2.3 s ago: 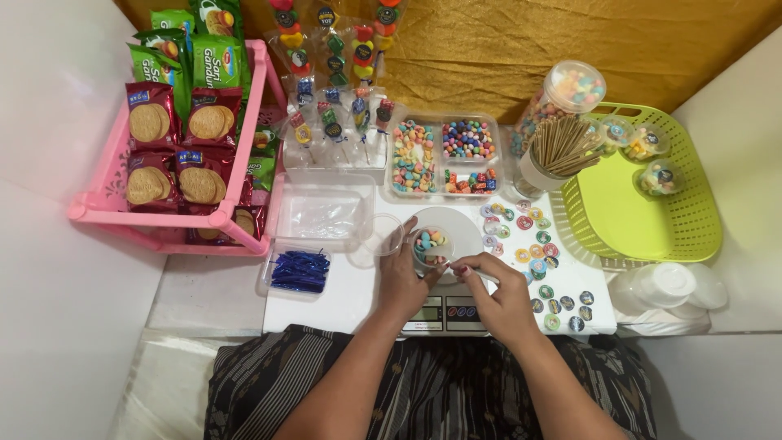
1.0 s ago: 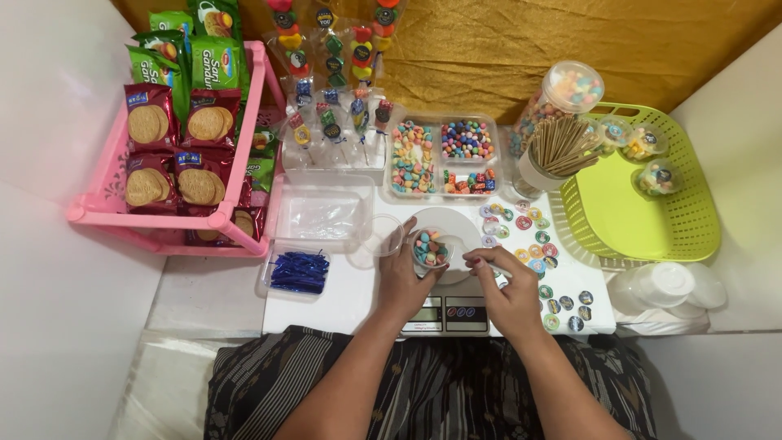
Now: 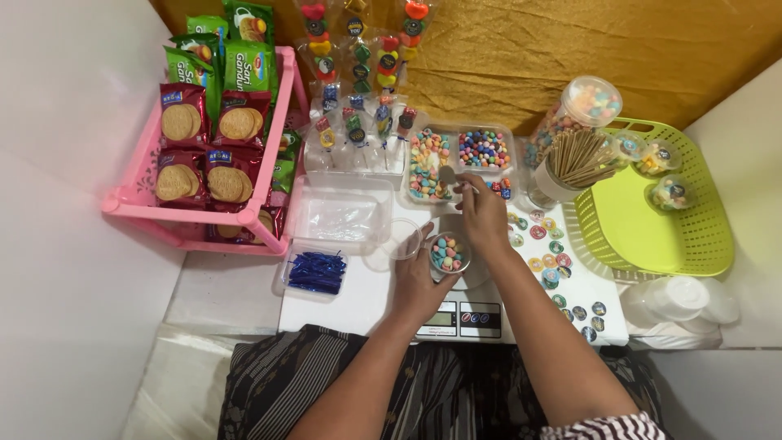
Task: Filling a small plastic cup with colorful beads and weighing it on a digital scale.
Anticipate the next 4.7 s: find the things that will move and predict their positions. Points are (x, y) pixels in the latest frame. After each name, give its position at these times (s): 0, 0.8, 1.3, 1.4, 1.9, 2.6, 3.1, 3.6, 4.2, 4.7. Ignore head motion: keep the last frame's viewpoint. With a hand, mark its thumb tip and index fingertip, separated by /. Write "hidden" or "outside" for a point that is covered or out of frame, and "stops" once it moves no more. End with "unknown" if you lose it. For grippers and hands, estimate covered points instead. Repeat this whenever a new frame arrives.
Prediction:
metal spoon: (466, 186) (460, 190) (467, 191) (475, 205) (490, 260) (482, 265) (477, 269) (473, 274) (484, 264) (484, 263)
right hand: (466, 187)/(456, 179) (471, 182)/(455, 176) (496, 191)/(479, 182) (505, 196)/(486, 188) (514, 260)/(492, 254) (494, 269)/(475, 264) (489, 271)/(470, 264) (479, 272)/(462, 264) (496, 267)/(477, 262) (499, 267)/(477, 263)

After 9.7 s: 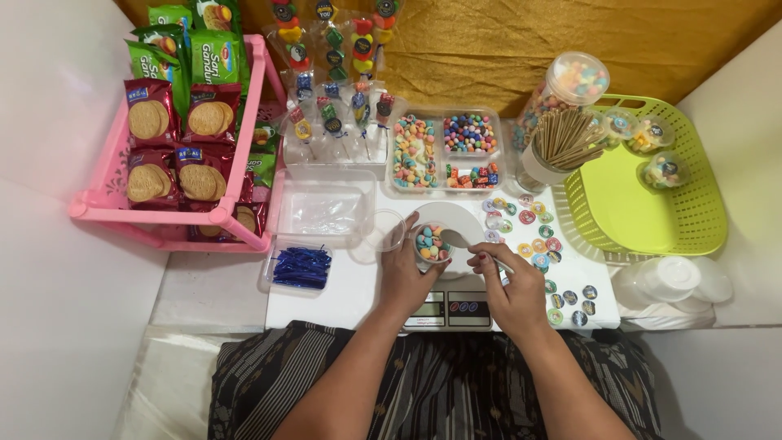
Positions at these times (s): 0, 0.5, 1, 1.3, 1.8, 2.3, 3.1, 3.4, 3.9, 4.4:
right hand: (484, 253)/(466, 250) (483, 261)/(472, 261) (473, 261)/(462, 261) (479, 259)/(464, 257) (466, 262)/(456, 259) (467, 260)/(455, 256) (476, 257)/(460, 256) (481, 256)/(467, 258) (477, 258)/(461, 256) (473, 257)/(457, 255)

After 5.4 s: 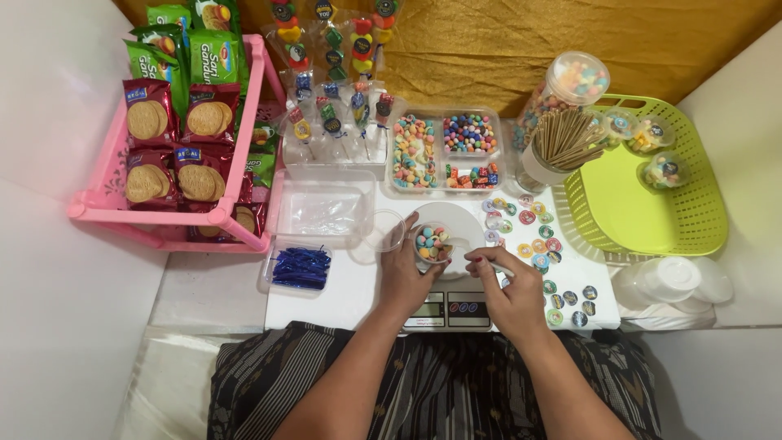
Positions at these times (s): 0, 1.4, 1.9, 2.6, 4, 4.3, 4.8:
metal spoon: (473, 259) (482, 260) (478, 261) (482, 230) (467, 207) (473, 236) (480, 247)
right hand: (481, 255)/(464, 259) (489, 255)/(473, 261) (480, 257)/(466, 263) (501, 236)/(475, 229) (502, 199)/(478, 194) (494, 233)/(469, 231) (493, 240)/(471, 244)

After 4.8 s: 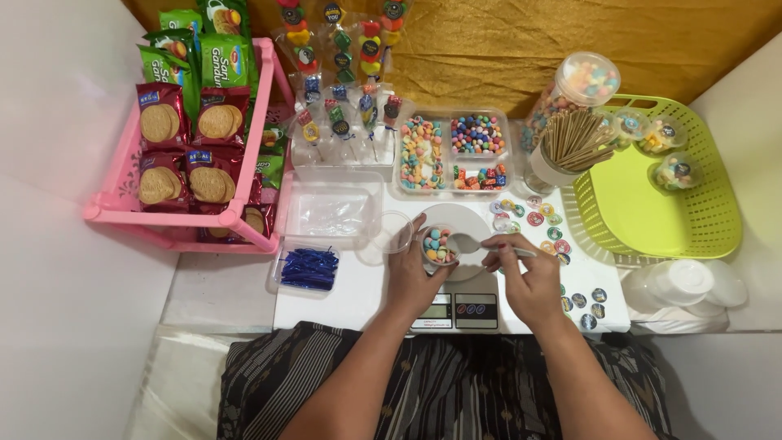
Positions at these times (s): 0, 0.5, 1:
metal spoon: (490, 248) (478, 252) (475, 254)
right hand: (503, 242)/(481, 245) (488, 248)/(470, 250) (483, 253)/(468, 255)

